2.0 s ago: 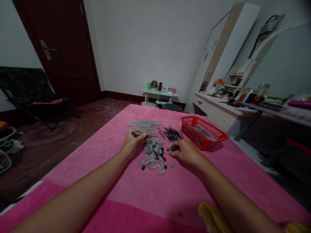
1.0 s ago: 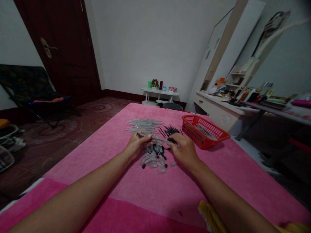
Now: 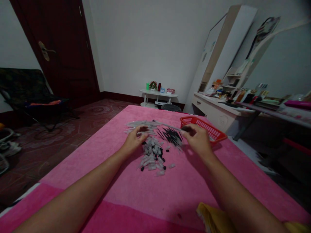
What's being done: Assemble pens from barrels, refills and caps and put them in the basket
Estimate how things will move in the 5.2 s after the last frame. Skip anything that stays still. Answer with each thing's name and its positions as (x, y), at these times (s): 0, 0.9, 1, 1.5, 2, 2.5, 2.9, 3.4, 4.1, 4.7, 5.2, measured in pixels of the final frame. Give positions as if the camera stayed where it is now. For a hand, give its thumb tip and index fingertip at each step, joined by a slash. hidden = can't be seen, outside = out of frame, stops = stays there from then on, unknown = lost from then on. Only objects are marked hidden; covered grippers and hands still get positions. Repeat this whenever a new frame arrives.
translucent pen with black refill: (178, 129) (202, 130) (202, 131) hidden hidden hidden hidden hidden hidden hidden hidden
translucent pen barrel: hidden hidden hidden hidden (139, 136) (140, 134) (140, 135) (141, 136) (147, 139) (131, 131) (132, 132)
black pen refill: hidden hidden hidden hidden (173, 141) (172, 140) (159, 140) (159, 140) (155, 142) hidden hidden
left hand: (149, 135)/(148, 129) (138, 139)/(140, 139) (138, 139)/(140, 139) (139, 140)/(139, 140) (140, 142)/(140, 141) (137, 138)/(141, 136) (138, 136)/(141, 135) (138, 138)/(143, 136) (146, 141)/(150, 141) (135, 130)/(136, 128) (137, 131)/(137, 129)
right hand: (182, 132)/(181, 131) (205, 132)/(208, 131) (205, 132)/(208, 131) (176, 143)/(172, 141) (172, 148)/(177, 146) (178, 142)/(178, 142) (172, 144)/(172, 145) (173, 144)/(173, 145) (171, 143)/(171, 145) (187, 135)/(185, 134) (170, 149)/(173, 138)

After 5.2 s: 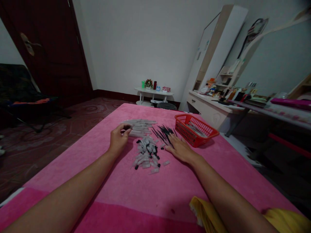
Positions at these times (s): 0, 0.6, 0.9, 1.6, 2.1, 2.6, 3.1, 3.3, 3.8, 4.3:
translucent pen barrel: (126, 130) (126, 130) (128, 132) (135, 135) (140, 129) (145, 134) (147, 135) stops
small pen tip: hidden hidden hidden (164, 148) (161, 133) (157, 136) (156, 136) (157, 136) stops
left hand: (131, 129)/(131, 127) (132, 130)/(132, 128) (133, 131)/(134, 129) (138, 136)/(140, 134) (141, 131)/(144, 127) (147, 136)/(151, 134) (149, 137)/(153, 135) (149, 137)/(154, 135) (150, 137)/(155, 135) (149, 135)/(153, 133)
right hand: (165, 147)/(168, 136) (167, 142)/(167, 137) (170, 142)/(167, 140) (164, 147)/(164, 147) (161, 133)/(160, 131) (157, 137)/(156, 134) (158, 137)/(156, 135) (158, 137)/(156, 135) (158, 132)/(158, 138) (158, 134)/(157, 133)

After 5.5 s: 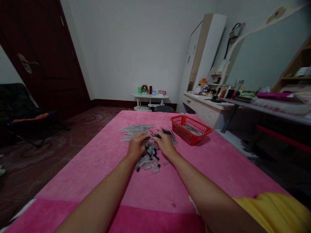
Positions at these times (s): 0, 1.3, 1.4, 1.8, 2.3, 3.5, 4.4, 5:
translucent pen barrel: (145, 138) (146, 139) (146, 139) (147, 139) (144, 138) (137, 133) (141, 135) (145, 136)
clear pen cap: (166, 162) (166, 162) (166, 162) (166, 162) (166, 163) (159, 139) stops
left hand: (147, 140)/(151, 138) (148, 140)/(152, 139) (148, 140)/(152, 138) (149, 141)/(153, 139) (147, 140)/(150, 138) (139, 131)/(136, 130) (141, 132)/(137, 132) (143, 133)/(138, 134)
right hand: (154, 137)/(154, 140) (154, 137)/(155, 143) (154, 138)/(155, 143) (154, 138)/(156, 146) (170, 166)/(167, 161) (159, 139)/(157, 138) stops

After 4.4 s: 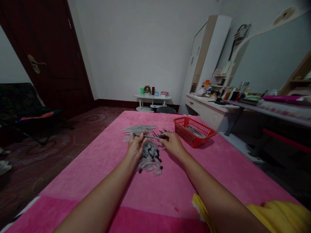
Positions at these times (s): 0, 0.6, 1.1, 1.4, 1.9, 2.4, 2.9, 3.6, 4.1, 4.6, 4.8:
translucent pen barrel: (144, 136) (148, 137) (159, 135) (196, 123) (194, 128) hidden hidden hidden hidden hidden hidden
clear pen cap: (160, 139) (160, 139) (167, 136) hidden hidden hidden hidden hidden hidden hidden hidden
translucent pen barrel: hidden hidden hidden hidden hidden (139, 138) (140, 138) (141, 136) (144, 137) (145, 138) (147, 138)
black pen refill: hidden hidden hidden hidden hidden hidden (164, 140) (164, 141) (158, 143) (157, 142) (155, 140)
left hand: (144, 133)/(140, 132) (146, 134)/(141, 135) (147, 132)/(143, 129) (135, 132)/(136, 130) (138, 140)/(141, 138) (140, 142)/(140, 141) (139, 142)/(140, 140) (139, 138)/(143, 136) (143, 141)/(147, 137) (145, 141)/(149, 139) (147, 140)/(151, 139)
right hand: (160, 140)/(159, 139) (161, 139)/(159, 140) (163, 136)/(164, 140) (197, 124)/(198, 124) (197, 125)/(198, 123) (169, 145)/(168, 144) (169, 147)/(166, 144) (169, 143)/(168, 143) (167, 146)/(165, 144) (166, 142)/(163, 141) (162, 138)/(160, 137)

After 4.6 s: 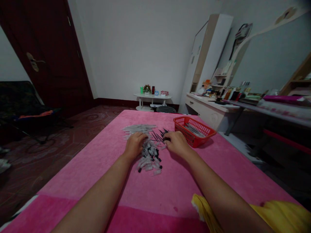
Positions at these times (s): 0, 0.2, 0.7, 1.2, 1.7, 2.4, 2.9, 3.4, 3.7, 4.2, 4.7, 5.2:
translucent pen barrel: (145, 137) (146, 138) (133, 132) (149, 138) (147, 137) (132, 128) (143, 135) (149, 138) stops
small pen tip: hidden hidden hidden hidden hidden (159, 158) (159, 142) (159, 139) stops
left hand: (145, 140)/(149, 139) (147, 140)/(150, 138) (137, 132)/(138, 130) (151, 141)/(155, 138) (149, 138)/(152, 136) (137, 129)/(131, 124) (147, 135)/(149, 130) (152, 140)/(156, 136) (153, 141)/(156, 137) stops
right hand: (166, 141)/(163, 141) (162, 138)/(160, 137) (163, 148)/(163, 146) (161, 138)/(160, 137) (163, 141)/(163, 140) (160, 159)/(160, 156) (159, 143)/(157, 143) (161, 139)/(158, 136) (160, 140)/(157, 138) stops

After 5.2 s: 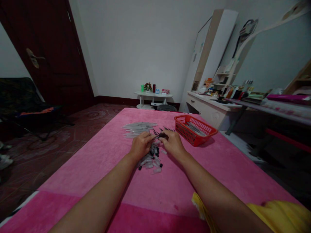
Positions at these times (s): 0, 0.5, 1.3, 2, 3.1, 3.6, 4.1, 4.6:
translucent pen barrel: (151, 137) (152, 137) (151, 137) (151, 137) (136, 126) (138, 129) (143, 131) (142, 131)
clear pen cap: hidden hidden hidden hidden (165, 146) (163, 136) (164, 134) (163, 137)
left hand: (153, 140)/(157, 137) (154, 140)/(158, 138) (154, 140)/(158, 138) (154, 141)/(158, 139) (138, 125)/(135, 127) (139, 126)/(136, 128) (141, 126)/(138, 128) (141, 126)/(138, 128)
right hand: (160, 138)/(158, 138) (159, 136)/(160, 141) (158, 137)/(160, 142) (157, 138)/(160, 142) (165, 146)/(165, 145) (162, 136)/(162, 134) (163, 132)/(163, 133) (160, 137)/(163, 138)

